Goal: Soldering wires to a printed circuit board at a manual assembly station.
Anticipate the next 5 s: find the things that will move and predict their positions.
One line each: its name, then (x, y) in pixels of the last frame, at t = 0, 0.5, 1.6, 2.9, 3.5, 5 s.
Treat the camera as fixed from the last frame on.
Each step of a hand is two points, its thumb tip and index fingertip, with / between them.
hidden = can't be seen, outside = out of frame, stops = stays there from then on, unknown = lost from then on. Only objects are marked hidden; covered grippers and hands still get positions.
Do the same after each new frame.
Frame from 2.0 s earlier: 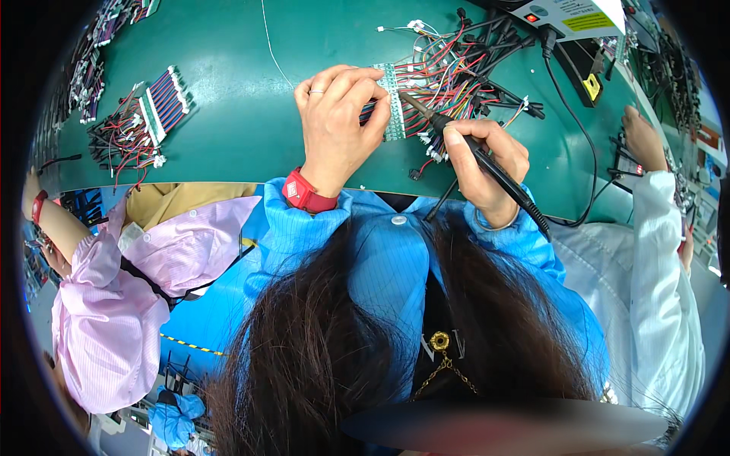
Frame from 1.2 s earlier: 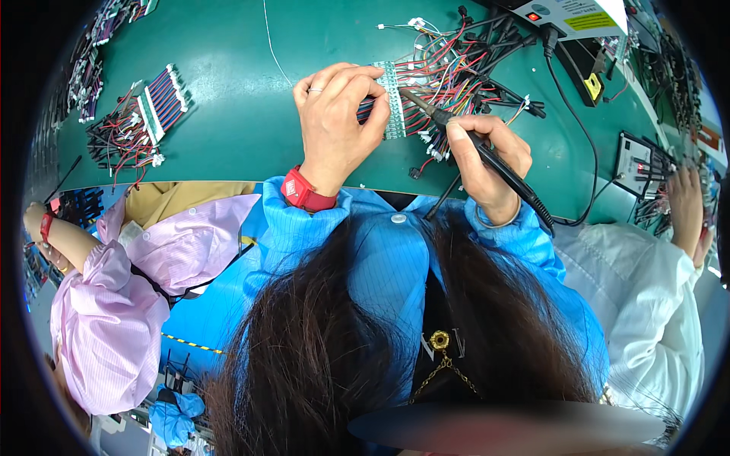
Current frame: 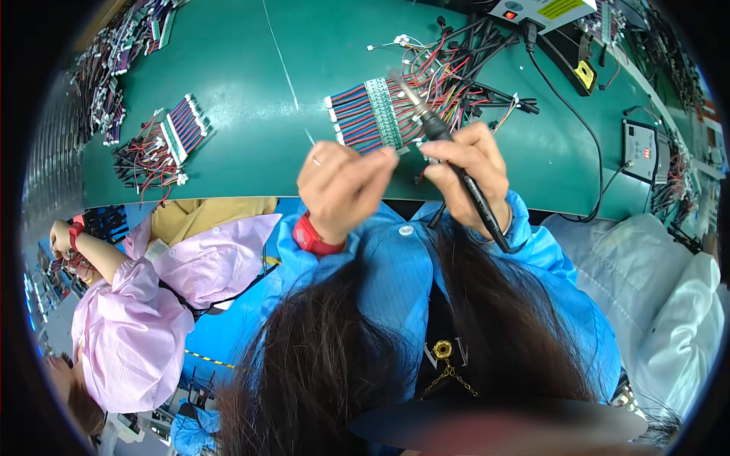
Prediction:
black soldering iron: (452, 157) (464, 162) (463, 134) (467, 147) stops
thin silver solder wire: (294, 100) (320, 99) (277, 100) stops
left hand: (382, 155)/(382, 152) (404, 186)/(401, 177) (370, 136)/(367, 135) (368, 122)/(366, 120) (367, 119)/(365, 118) (374, 122)/(371, 120)
right hand: (420, 168)/(424, 146) (433, 173)/(447, 169) (477, 137)/(450, 127) (444, 134)/(443, 130) (440, 133)/(439, 128) (445, 138)/(443, 133)

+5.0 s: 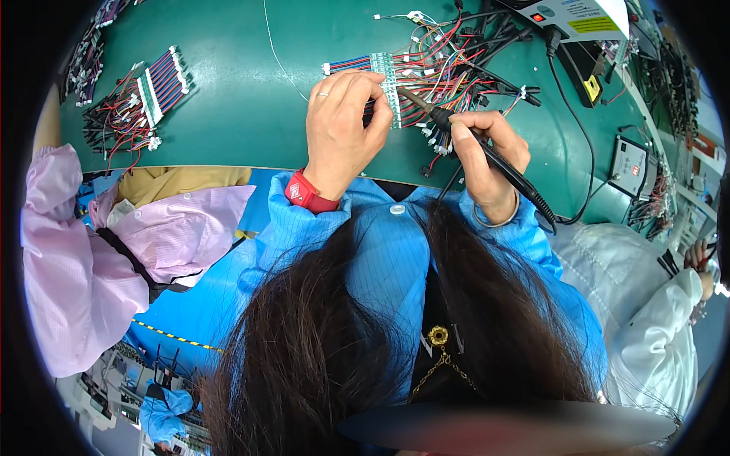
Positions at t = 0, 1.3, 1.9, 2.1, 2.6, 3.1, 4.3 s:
black soldering iron: (477, 140) (478, 141) (477, 142) (477, 141) (488, 146) (456, 162) (473, 145)
thin silver solder wire: (278, 62) hidden (279, 62) (281, 62) (280, 59) (357, 88) hidden
right hand: (456, 126)/(455, 120) (455, 128)/(456, 122) (456, 126)/(457, 120) (456, 125)/(457, 119) (471, 130)/(471, 124) (424, 168)/(434, 153) (452, 127)/(451, 123)

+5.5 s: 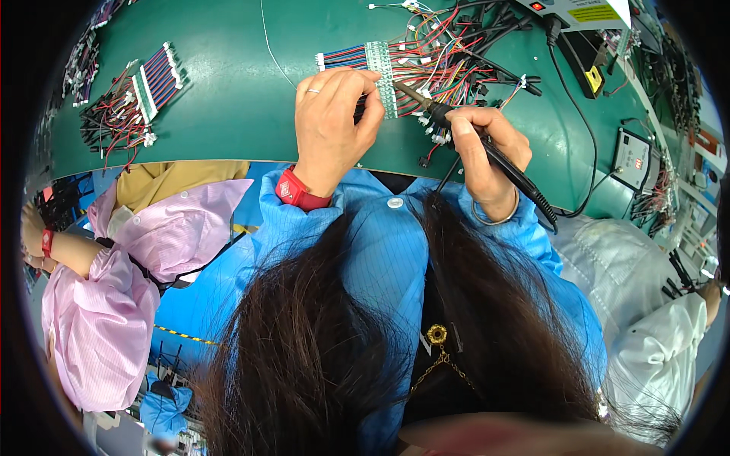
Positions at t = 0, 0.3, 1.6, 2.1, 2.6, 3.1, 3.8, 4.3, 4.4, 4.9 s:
black soldering iron: (479, 137) (477, 138) (496, 127) (455, 103) (472, 107) (488, 153) (473, 139) stops
right hand: (455, 119)/(452, 115) (451, 118)/(451, 115) (496, 129)/(484, 106) (467, 94)/(444, 74) (491, 108)/(459, 85) (473, 138)/(470, 131) (450, 119)/(452, 115) stops

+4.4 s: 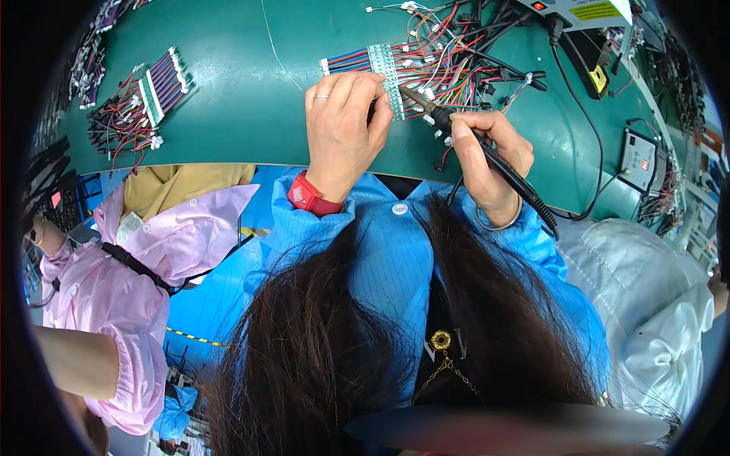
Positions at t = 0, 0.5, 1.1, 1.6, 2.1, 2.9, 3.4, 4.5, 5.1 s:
black soldering iron: (479, 144) (482, 145) (489, 144) (496, 146) (464, 100) (476, 120) (495, 147) stops
thin silver solder wire: (276, 57) (279, 56) (281, 54) (287, 57) (289, 72) (304, 69) (294, 71) stops
left hand: (382, 95)/(380, 93) (386, 95)/(384, 92) (387, 97)/(385, 95) (378, 99)/(376, 96) (368, 110)/(364, 108) (388, 106)/(388, 103) (382, 101)/(381, 96) (388, 104)/(385, 100) (387, 102)/(384, 99)
right hand: (456, 123)/(457, 119) (458, 125)/(459, 121) (465, 124)/(467, 119) (485, 135)/(488, 121) (494, 92)/(459, 73) (498, 120)/(468, 98) (504, 135)/(484, 127) (469, 126)/(468, 127) (468, 124)/(465, 124)

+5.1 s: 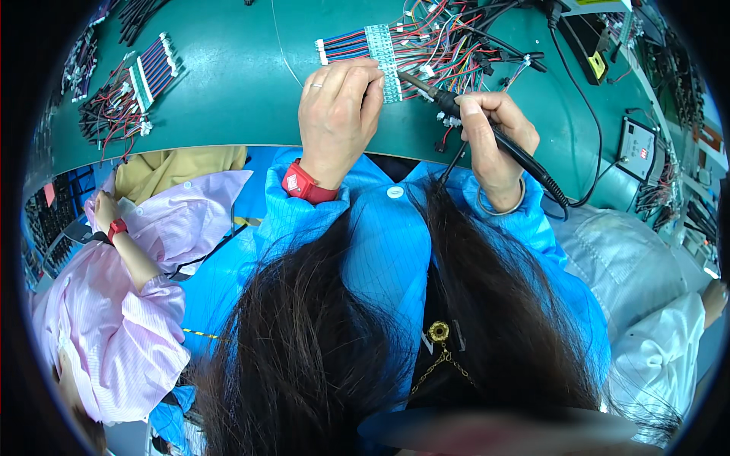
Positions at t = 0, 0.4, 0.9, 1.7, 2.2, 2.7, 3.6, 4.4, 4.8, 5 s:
black soldering iron: (486, 128) (485, 128) (490, 130) (485, 131) (483, 132) (483, 134) (481, 133) (468, 140) (501, 130) (475, 98)
thin silver solder wire: (283, 55) (282, 55) (284, 52) (283, 54) (288, 51) (290, 51) (294, 47) (329, 75) (281, 91) (299, 71)
left hand: (379, 81)/(376, 77) (378, 80)/(376, 76) (380, 82)/(376, 79) (379, 82)/(376, 77) (383, 79)/(379, 75) (383, 80)/(381, 76) (382, 77)/(382, 76) (428, 154)/(426, 142) (371, 115)/(369, 111) (377, 106)/(374, 101)
right hand: (462, 102)/(460, 102) (460, 102)/(458, 103) (466, 106)/(467, 106) (460, 107)/(459, 105) (457, 109)/(459, 106) (459, 109)/(460, 108) (456, 109)/(459, 109) (430, 146)/(443, 135) (500, 144)/(488, 131) (501, 113)/(479, 102)

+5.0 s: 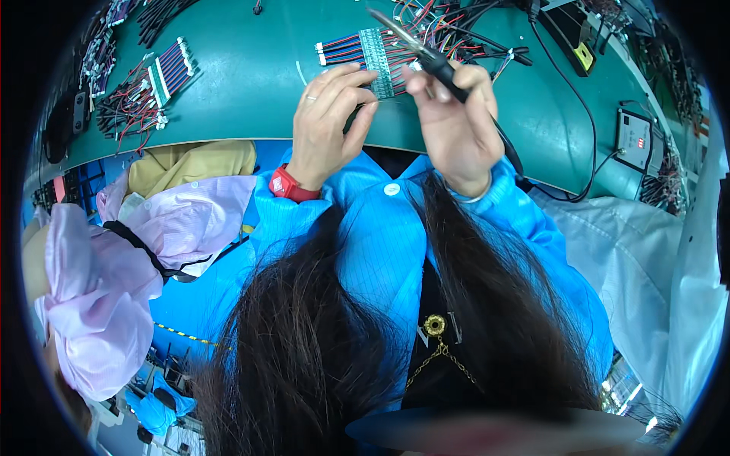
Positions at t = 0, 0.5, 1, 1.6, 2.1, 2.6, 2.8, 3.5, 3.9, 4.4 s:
black soldering iron: (454, 82) (463, 87) (472, 105) (467, 128) stops
thin silver solder wire: (300, 71) (297, 56) (298, 55) (293, 56) (293, 56) (292, 57) (295, 51) stops
left hand: (371, 101)/(367, 96) (369, 88)/(366, 86) stops
right hand: (480, 94)/(457, 85) (476, 92)/(460, 84) (474, 114)/(464, 93) (446, 116)/(443, 108) (444, 114)/(441, 106) (441, 114)/(439, 106) (444, 115)/(442, 107) (445, 118)/(443, 110) stops

